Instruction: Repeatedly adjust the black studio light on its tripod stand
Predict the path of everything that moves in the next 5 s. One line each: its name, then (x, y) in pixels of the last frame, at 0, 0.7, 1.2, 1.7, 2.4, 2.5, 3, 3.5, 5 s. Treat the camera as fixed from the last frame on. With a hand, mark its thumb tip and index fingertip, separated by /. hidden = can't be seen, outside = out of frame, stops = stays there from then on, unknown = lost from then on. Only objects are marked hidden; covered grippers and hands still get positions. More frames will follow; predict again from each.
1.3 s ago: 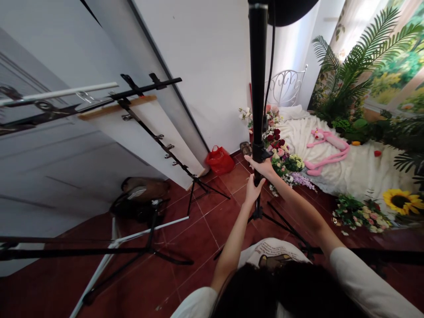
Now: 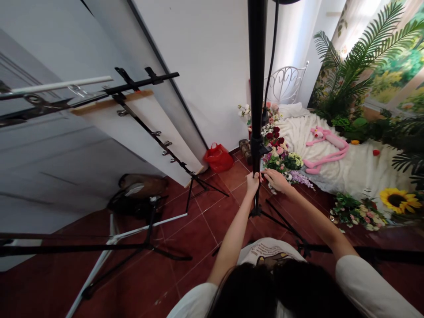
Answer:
black studio light with round reflector on tripod stand: (257, 93) (257, 92) (258, 91) (258, 94) (260, 97) (260, 102) (252, 152) stops
black LED light with red stripe on tripod stand: (388, 254) (388, 254) (388, 254) (388, 254) (388, 254) (388, 254) (388, 254) outside outside
left hand: (256, 172)/(261, 179) (256, 171)/(260, 179) (257, 171)/(260, 180) (258, 172)/(260, 180) (258, 173)/(259, 173) (259, 182)/(251, 179) (304, 209)/(302, 212) (396, 250)/(393, 257) (397, 252)/(388, 259)
right hand: (265, 175)/(261, 173) (258, 171)/(265, 175) (265, 174)/(261, 177) (263, 171)/(262, 177) (269, 175)/(269, 180) (276, 181)/(275, 184) (313, 212)/(313, 215) (363, 268)/(360, 263) (369, 263)/(379, 279)

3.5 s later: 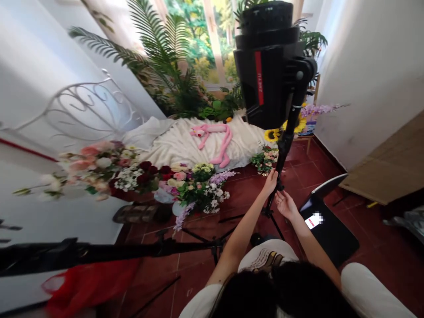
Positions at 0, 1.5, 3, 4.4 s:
black LED light with red stripe on tripod stand: (272, 79) (270, 82) (264, 140) (265, 135)
right hand: (281, 191)/(278, 191) (279, 188)/(288, 189) (269, 175)/(276, 168) (279, 190)/(285, 182)

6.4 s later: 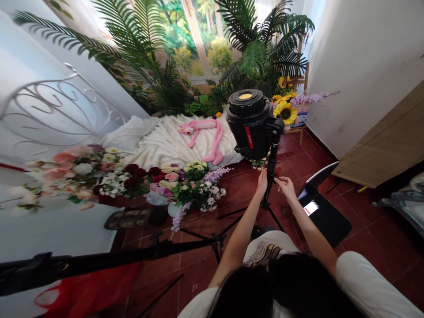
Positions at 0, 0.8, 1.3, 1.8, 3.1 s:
black studio light with round reflector on tripod stand: (66, 267) (66, 267) outside outside outside
black LED light with red stripe on tripod stand: (253, 126) (240, 151) stops
left hand: (267, 169)/(269, 170) (157, 262)/(163, 254) (129, 258)/(145, 244) (132, 254)/(144, 244) (130, 257)/(147, 243)
right hand: (275, 179)/(281, 178) (215, 205)/(219, 202) (165, 227)/(146, 234) unknown

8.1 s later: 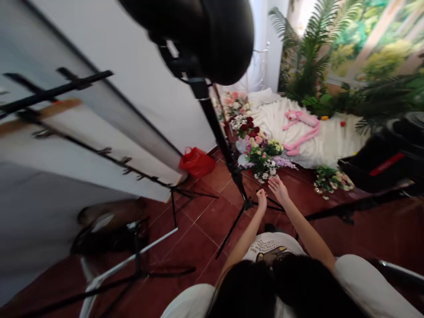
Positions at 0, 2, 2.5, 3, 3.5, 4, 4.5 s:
black LED light with red stripe on tripod stand: (388, 159) (389, 159) (383, 156) outside outside stops
left hand: (261, 188)/(262, 189) (351, 196)/(362, 209) (350, 195)/(358, 204) (361, 213)/(359, 212) stops
right hand: (277, 177)/(274, 178) (349, 217)/(372, 211) (356, 200)/(362, 205) (391, 186)/(403, 189) (370, 225)/(377, 220) (358, 227)/(359, 229) (355, 228)/(352, 229)

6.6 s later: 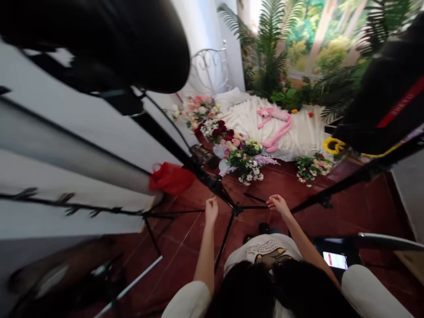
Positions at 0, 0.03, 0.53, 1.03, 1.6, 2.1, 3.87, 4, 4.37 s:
black studio light with round reflector on tripod stand: (129, 104) (129, 104) (154, 95) (157, 94) (155, 96) (156, 94) (142, 57) (140, 55) (136, 58)
left hand: (217, 196)/(216, 200) (213, 195)/(212, 198) (211, 185)/(213, 181) stops
right hand: (269, 198)/(271, 199) (265, 197)/(268, 198) (224, 179)/(217, 174) (220, 175)/(217, 174) (219, 178)/(214, 177) (221, 178)/(212, 175) unknown

